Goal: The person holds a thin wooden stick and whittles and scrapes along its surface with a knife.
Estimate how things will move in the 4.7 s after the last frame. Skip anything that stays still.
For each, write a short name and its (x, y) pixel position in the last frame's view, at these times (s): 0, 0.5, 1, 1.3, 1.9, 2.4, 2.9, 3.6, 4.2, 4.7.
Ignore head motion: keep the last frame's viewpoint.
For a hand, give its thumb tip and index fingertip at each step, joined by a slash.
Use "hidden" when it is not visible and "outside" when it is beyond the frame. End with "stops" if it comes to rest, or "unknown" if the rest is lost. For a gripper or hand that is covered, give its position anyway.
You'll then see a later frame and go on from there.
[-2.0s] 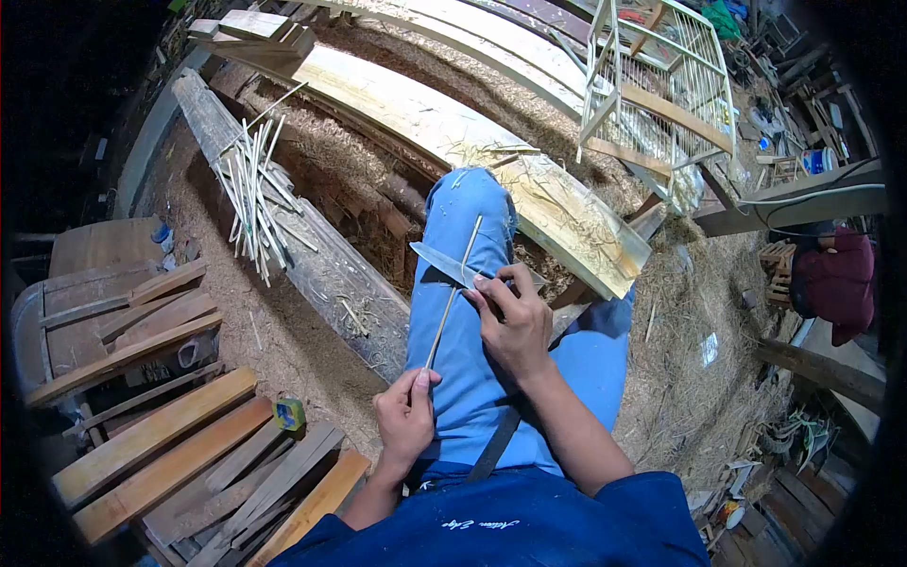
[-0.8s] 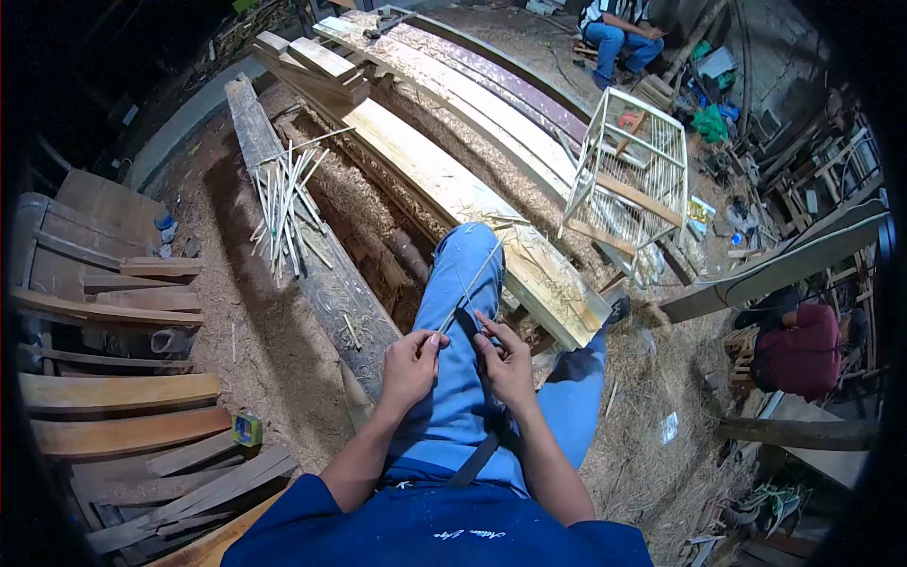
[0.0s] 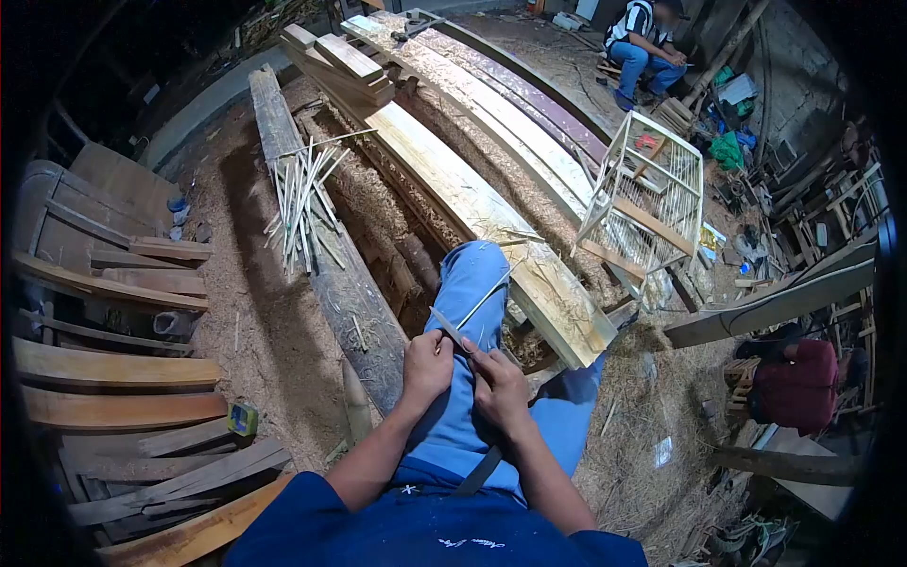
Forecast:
thin wooden stick: (476, 308) (475, 303) (463, 324) (448, 346) (458, 338) (455, 323) (462, 313) (453, 341) (451, 340) (469, 317)
knife with dark metal blade: (462, 342) (460, 340) (460, 333) (462, 324) (475, 318) (477, 319) (468, 324) (478, 303) stops
left hand: (445, 337)/(441, 346) (447, 340)/(445, 350) (429, 379)/(433, 384) (412, 401)/(418, 405) (437, 367)/(439, 378) (441, 353)/(443, 353) (447, 345)/(451, 335) (437, 375)/(441, 365) (433, 372)/(438, 361) (458, 343)/(461, 332)
right hand: (473, 366)/(466, 341) (471, 370)/(461, 339) (475, 370)/(463, 331) (476, 358)/(466, 324) (489, 347)/(481, 317) (484, 333)/(484, 313) (475, 343)/(475, 323) (486, 326)/(486, 308) stops

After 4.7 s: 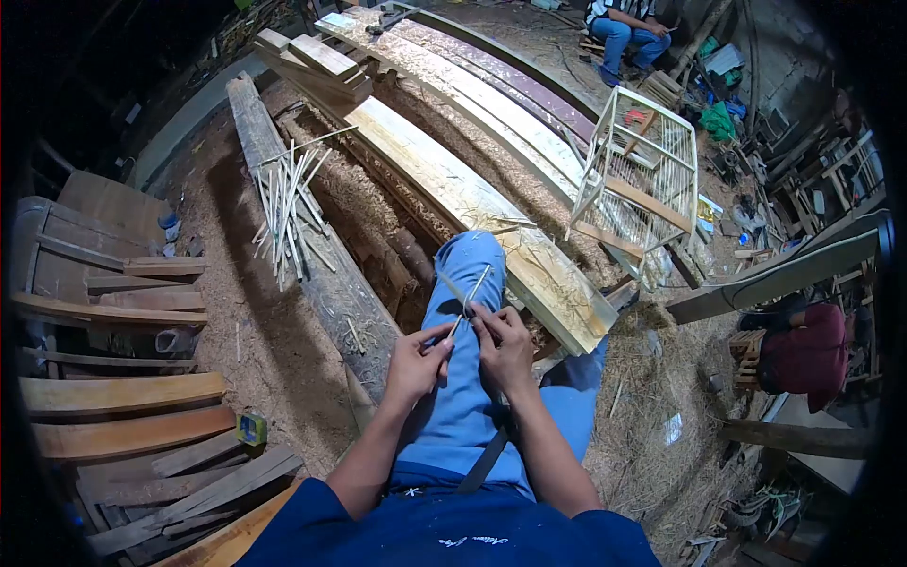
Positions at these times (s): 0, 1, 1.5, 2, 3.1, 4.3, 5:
thin wooden stick: (462, 313) (455, 326) (454, 326) (454, 345) hidden (455, 329) (454, 324)
left hand: (453, 341)/(456, 329) (442, 357)/(447, 344) (439, 359)/(444, 345) (433, 385)/(437, 370) unknown

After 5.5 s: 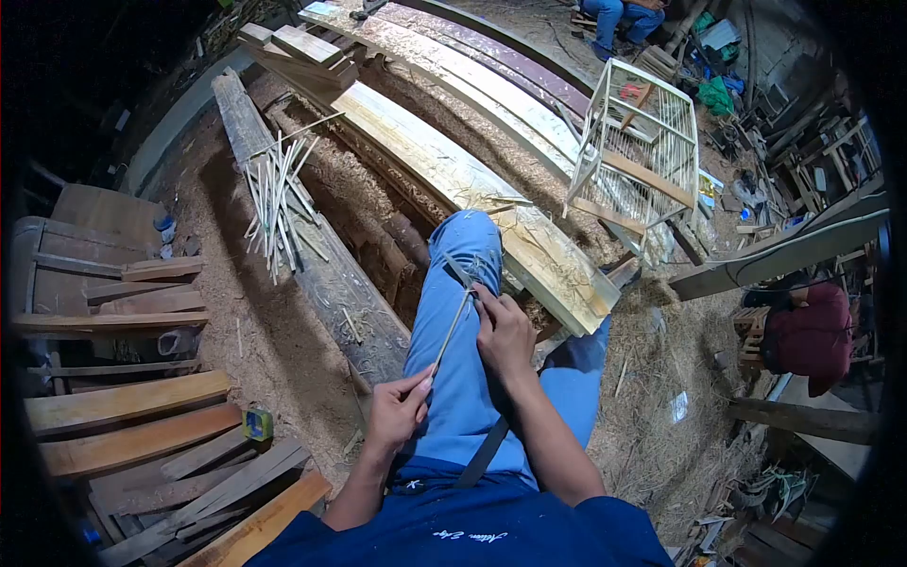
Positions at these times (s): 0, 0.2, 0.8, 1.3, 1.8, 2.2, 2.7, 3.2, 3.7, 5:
thin wooden stick: (448, 337) (449, 318) (445, 323) (454, 303) (453, 299) (445, 332) (454, 292) (442, 325) (451, 300) (449, 311)
knife with dark metal blade: (472, 286) (470, 309) (473, 292) (476, 310) (470, 309) (473, 293) (463, 292) (469, 292) (465, 307) (470, 299)
left hand: (429, 382)/(436, 368) (434, 353)/(441, 339) (432, 362)/(439, 349) (443, 337)/(448, 321) (440, 333)/(445, 315) (425, 379)/(429, 359) (442, 320)/(447, 303) (421, 371)/(429, 354) (438, 329)/(444, 312) (431, 353)/(435, 333)
right hand: (481, 306)/(478, 285) (481, 323)/(479, 301) (484, 312)/(481, 292) (487, 321)/(485, 300) (480, 326)/(477, 304) (483, 313)/(480, 292) (477, 312)/(472, 290) (480, 308)/(476, 288) (478, 324)/(472, 304) (481, 319)/(478, 299)

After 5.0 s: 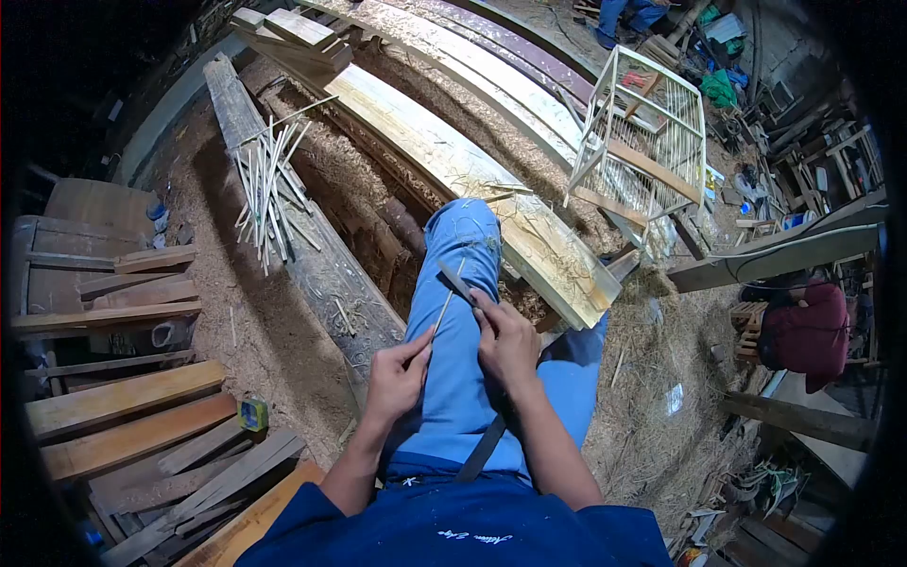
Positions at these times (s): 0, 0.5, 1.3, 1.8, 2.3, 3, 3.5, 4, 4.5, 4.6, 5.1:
thin wooden stick: (445, 305) (445, 303) (435, 336) (450, 296) (441, 314) (466, 336) (474, 343) (482, 320) (469, 280) stops
knife with dark metal blade: (468, 293) (462, 297) (466, 293) (463, 311) (464, 302) (515, 283) (533, 287) (568, 273) (456, 329) (454, 331) (451, 335)
left hand: (427, 349)/(431, 328) (432, 341)/(437, 324) (415, 378)/(421, 363) (435, 332)/(440, 316) (426, 356)/(430, 340) (435, 376)/(447, 365) (440, 379)/(451, 368) (425, 366)/(435, 369) (429, 335)/(440, 347) stops
right hand: (479, 314)/(476, 293) (479, 316)/(476, 295) (475, 311)/(474, 288) (471, 331)/(469, 307) (475, 321)/(472, 298) (503, 291)/(490, 303) (513, 296)/(499, 308) (554, 274)/(539, 270) (469, 358)/(462, 328) (466, 360)/(459, 330) (467, 359)/(456, 332)

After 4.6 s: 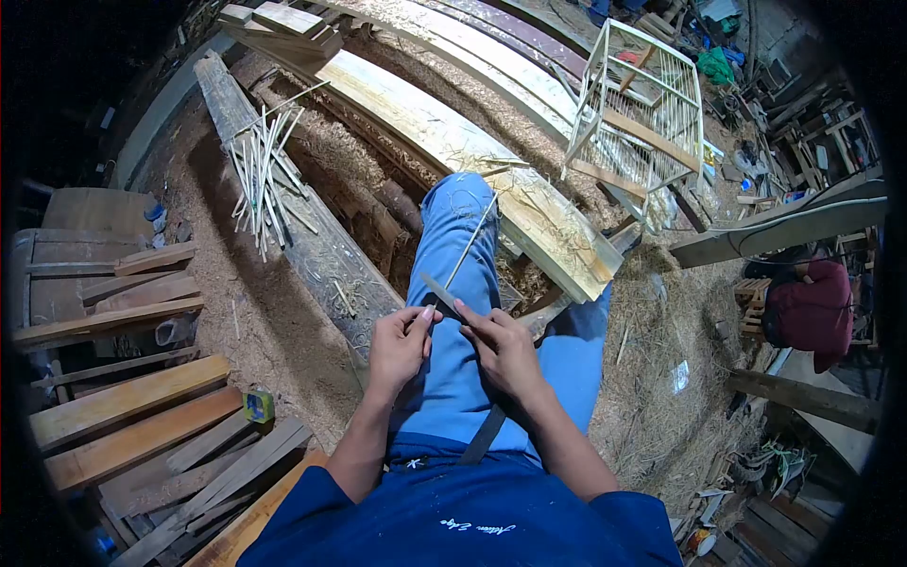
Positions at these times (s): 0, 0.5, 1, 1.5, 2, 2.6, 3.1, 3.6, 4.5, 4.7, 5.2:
thin wooden stick: (465, 251) (463, 252) (447, 286) (436, 314) (464, 258) (466, 255) (463, 257) (441, 301) (466, 253) (463, 258) (444, 288)
knife with dark metal blade: (453, 303) (451, 308) (452, 301) (487, 267) (500, 289) (455, 316) (456, 313) (467, 291) (458, 303) (457, 304) (458, 290)
left hand: (431, 310)/(441, 321) (430, 313)/(441, 322) (413, 352)/(424, 361) (401, 375)/(412, 384) (431, 314)/(441, 327) (430, 314)/(439, 327) (429, 320)/(438, 327) (407, 372)/(418, 378) (433, 307)/(440, 316) (427, 320)/(436, 325) (409, 355)/(419, 362)
right hand: (467, 333)/(458, 302) (468, 333)/(456, 305) (466, 328)/(458, 300) (496, 299)/(492, 268) (509, 305)/(508, 278) (469, 338)/(460, 313) (473, 339)/(461, 310) (481, 321)/(474, 292) (473, 330)/(464, 301) (472, 330)/(462, 300) (476, 321)/(465, 289)

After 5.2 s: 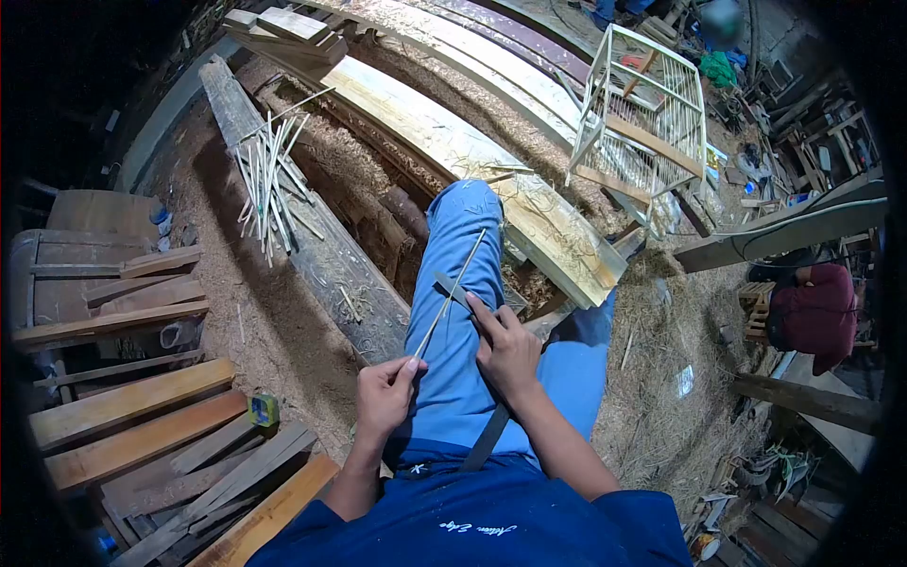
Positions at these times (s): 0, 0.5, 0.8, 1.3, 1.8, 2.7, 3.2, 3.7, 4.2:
thin wooden stick: (449, 295) (456, 303) (467, 286) (472, 274) (463, 283) (465, 269) (469, 257) (442, 304) (465, 264)
knife with dark metal blade: (463, 296) (510, 247) (515, 268) (463, 324) (470, 315) (481, 294) (464, 316) (471, 295) (468, 291)
left hand: (414, 360)/(425, 367) (416, 365)/(425, 373) (427, 347)/(437, 351) (434, 331)/(445, 336) (426, 344)/(438, 354) (428, 328)/(437, 332) (434, 314)/(442, 316) (411, 374)/(418, 370) (433, 321)/(439, 320)
right hand: (481, 327)/(470, 296) (517, 272)/(514, 247) (523, 292)/(520, 265) (473, 347)/(471, 321) (476, 337)/(476, 312) (497, 309)/(492, 284) (470, 337)/(466, 313) (482, 317)/(480, 296) (482, 313)/(477, 291)

